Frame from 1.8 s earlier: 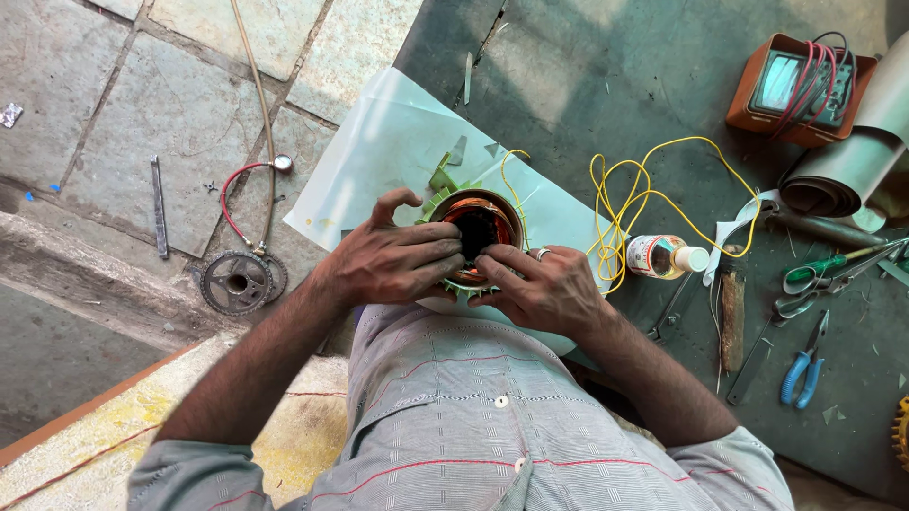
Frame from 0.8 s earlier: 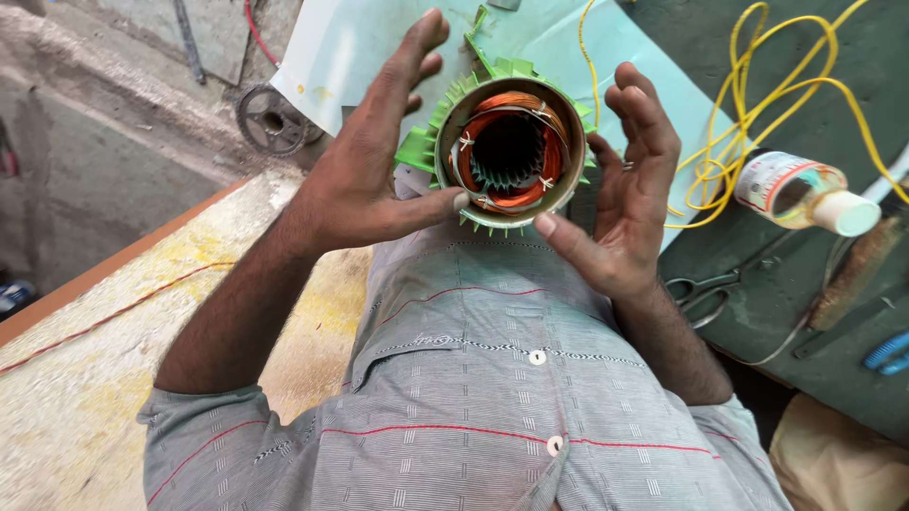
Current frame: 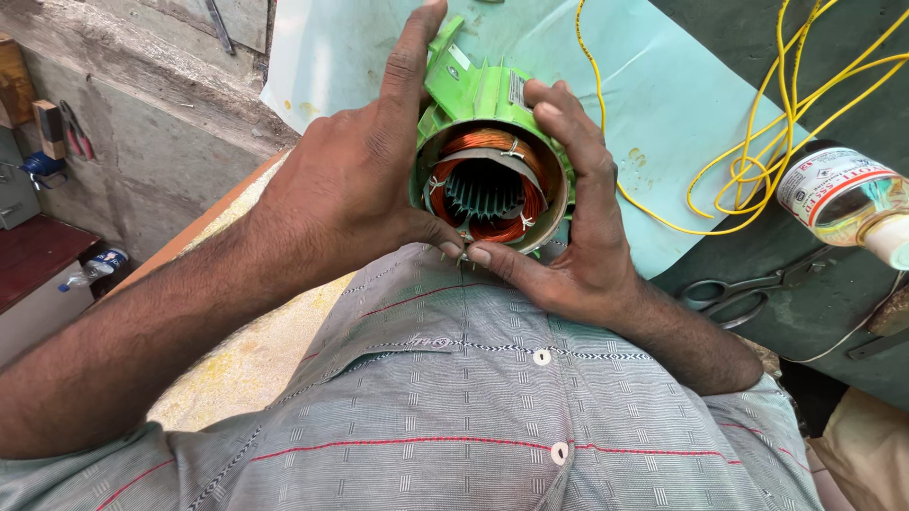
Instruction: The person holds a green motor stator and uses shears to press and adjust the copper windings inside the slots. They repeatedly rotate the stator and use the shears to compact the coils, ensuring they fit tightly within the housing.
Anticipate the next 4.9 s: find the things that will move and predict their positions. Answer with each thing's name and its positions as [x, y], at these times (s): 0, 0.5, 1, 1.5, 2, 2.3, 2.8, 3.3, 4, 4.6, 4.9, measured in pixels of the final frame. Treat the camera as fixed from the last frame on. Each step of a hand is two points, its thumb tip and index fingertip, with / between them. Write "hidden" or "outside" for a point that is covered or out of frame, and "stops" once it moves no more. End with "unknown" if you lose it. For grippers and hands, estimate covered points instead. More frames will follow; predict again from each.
green motor stator with copper windings: [487, 168] [475, 186] [516, 193] [511, 192] [488, 194] [476, 194] [580, 255] [655, 269] [695, 256] [628, 267] [630, 282]
left hand: [448, 241]/[416, 17] [446, 239]/[410, 16] [449, 257]/[436, 146] [416, 208]/[436, 201] [393, 165]/[420, 180] [381, 164]/[409, 177] [474, 256]/[510, 265] [530, 306]/[591, 286] [601, 218]/[703, 105] [537, 217]/[628, 123] [502, 203]/[569, 97]
right hand: [469, 255]/[545, 118] [463, 259]/[532, 121] [502, 235]/[592, 95] [486, 256]/[562, 92] [496, 293]/[571, 125] [489, 301]/[561, 124] [548, 317]/[633, 162] [605, 298]/[717, 139] [738, 360]/[727, 227] [617, 311]/[697, 235] [579, 351]/[692, 238]

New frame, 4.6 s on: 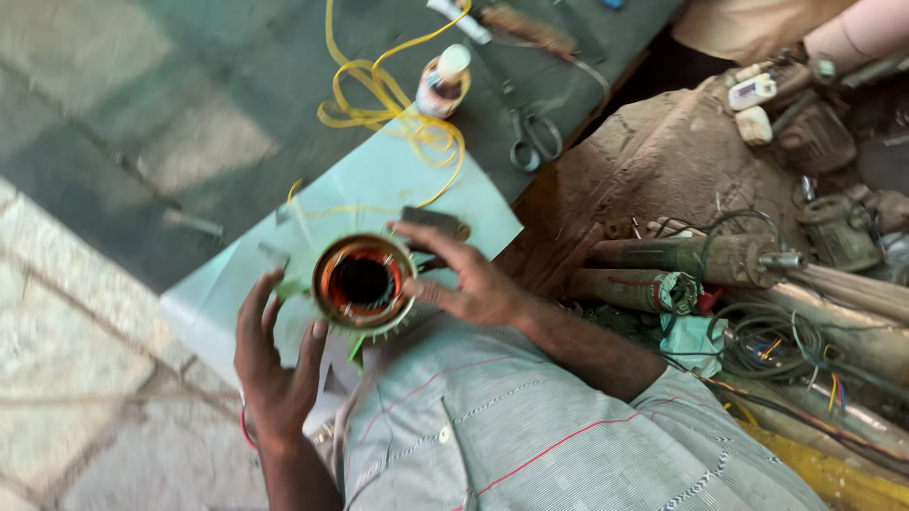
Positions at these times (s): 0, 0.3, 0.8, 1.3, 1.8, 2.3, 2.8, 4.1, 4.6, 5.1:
green motor stator with copper windings: [362, 284] [359, 290] [357, 295] [364, 287] [363, 285] [375, 278] [378, 262] [369, 274] [401, 265] [396, 272]
large metal shears: [510, 97] [510, 97] [510, 97] [510, 97] [510, 97] [510, 97] [510, 97] [510, 97] [565, 63] [596, 73]
left hand: [322, 319]/[267, 272] [322, 330]/[263, 287] [319, 335]/[260, 290] [388, 325]/[359, 294] [429, 333]/[385, 282] [436, 319]/[395, 267] [433, 307]/[388, 261] [376, 371]/[377, 332] [368, 252]/[363, 238] [363, 255]/[356, 241]
right hand: [409, 292]/[398, 225] [405, 331]/[391, 232] [395, 323]/[391, 239] [395, 318]/[398, 264] [399, 311]/[411, 274] [404, 304]/[411, 261] [441, 227]/[437, 218] [470, 163]/[444, 131] [581, 130]/[604, 113] [612, 139]/[605, 143]

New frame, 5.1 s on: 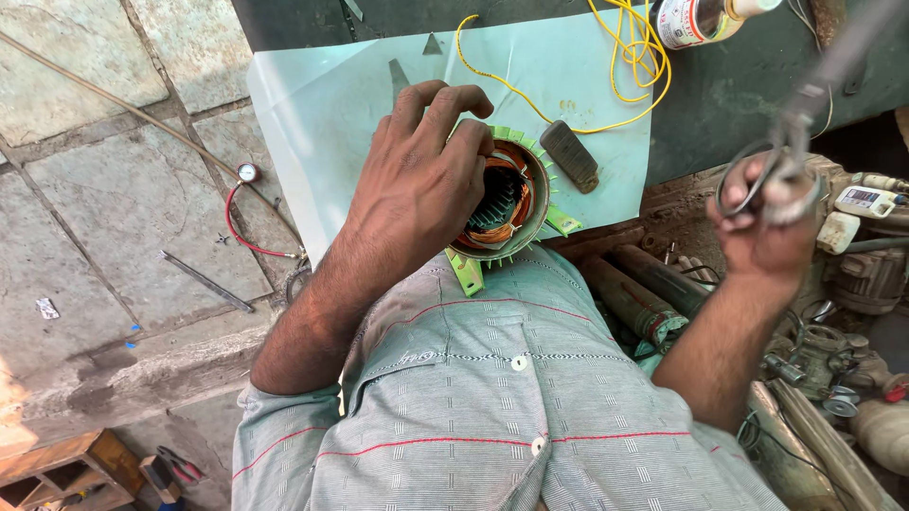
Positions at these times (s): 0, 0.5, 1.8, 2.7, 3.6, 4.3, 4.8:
green motor stator with copper windings: [493, 197] [484, 202] [460, 183] [469, 191] [475, 191] [478, 192] [490, 174]
large metal shears: [807, 102] [677, 200] [642, 152] [610, 143] [644, 160] [652, 167] [614, 177]
left hand: [477, 162]/[480, 142] [452, 158]/[457, 140] [399, 174]/[394, 154] [380, 191]/[373, 176] [474, 188]/[463, 149] [479, 162]/[480, 147] [424, 145]/[437, 125]
right hand: [771, 180]/[757, 179] [625, 255]/[673, 212] [685, 245]/[751, 157] [683, 237]/[729, 171] [705, 228]/[741, 179] [671, 252]/[730, 194] [611, 244]/[684, 212]

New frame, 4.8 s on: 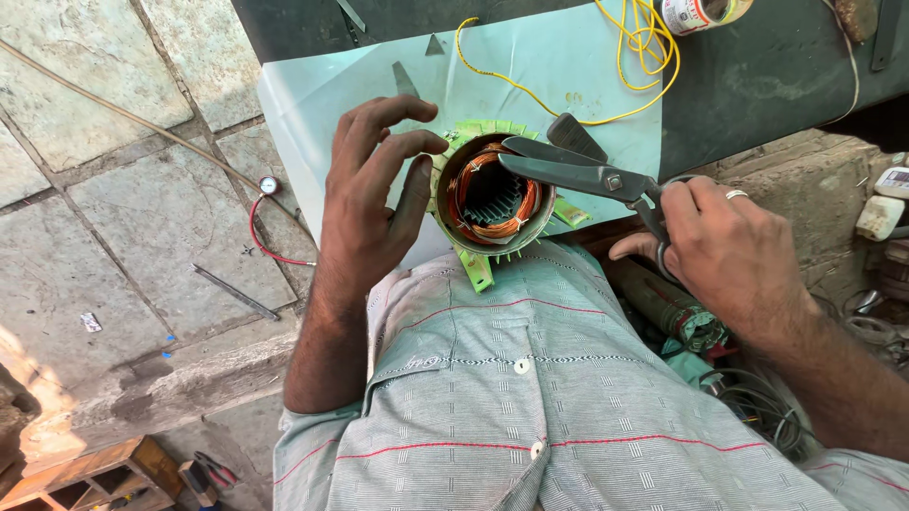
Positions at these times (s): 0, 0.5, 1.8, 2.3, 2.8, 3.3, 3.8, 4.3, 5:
green motor stator with copper windings: [493, 192] [493, 192] [493, 192] [493, 192] [493, 192] [493, 192] [493, 192] [493, 192] [561, 154]
large metal shears: [615, 183] [605, 189] [670, 160] [691, 158] [697, 153] [690, 153] [704, 152] [695, 145] [766, 179]
left hand: [426, 163]/[438, 145] [424, 164]/[433, 144] [400, 176]/[405, 158] [392, 170]/[396, 155] [388, 171]/[390, 155] [383, 171]/[385, 155] [382, 173]/[386, 155] [378, 173]/[381, 156] [562, 154]/[579, 102]
right hand: [614, 249]/[686, 216] [603, 263]/[683, 229] [716, 254]/[782, 181] [768, 260]/[818, 178] [776, 251]/[823, 170] [777, 258]/[821, 177] [797, 254]/[824, 172] [804, 246]/[838, 162] [791, 289]/[839, 242]

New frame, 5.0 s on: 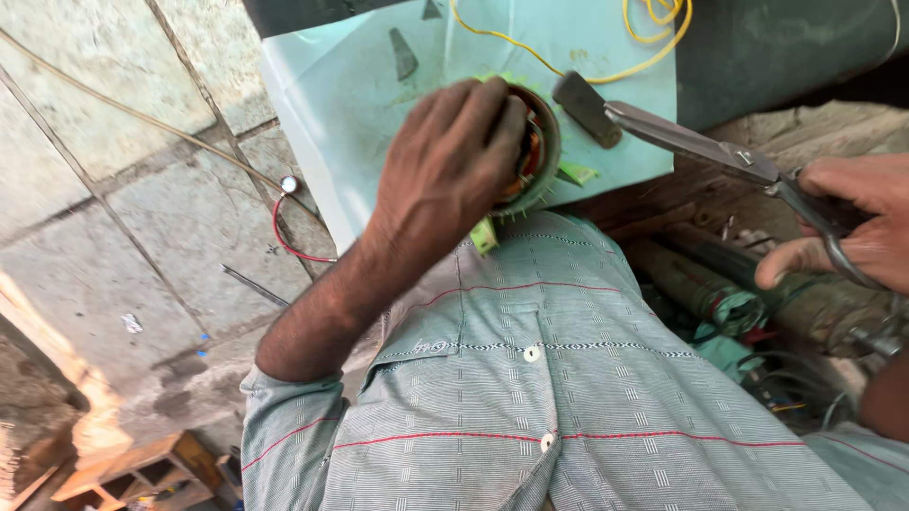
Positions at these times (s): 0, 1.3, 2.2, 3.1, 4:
green motor stator with copper windings: [500, 149] [438, 146] [428, 144] [549, 130] [549, 130]
large metal shears: [746, 160] [676, 119] [560, 126] [730, 117] [709, 100]
left hand: [505, 148]/[515, 94] [469, 169]/[445, 125] [442, 157]/[433, 156] [508, 133]/[506, 85] [466, 141]/[465, 106]
right hand: [772, 277]/[823, 226] [722, 205]/[778, 137] [557, 208]/[590, 164] [727, 210]/[836, 168] [744, 169]/[831, 120]

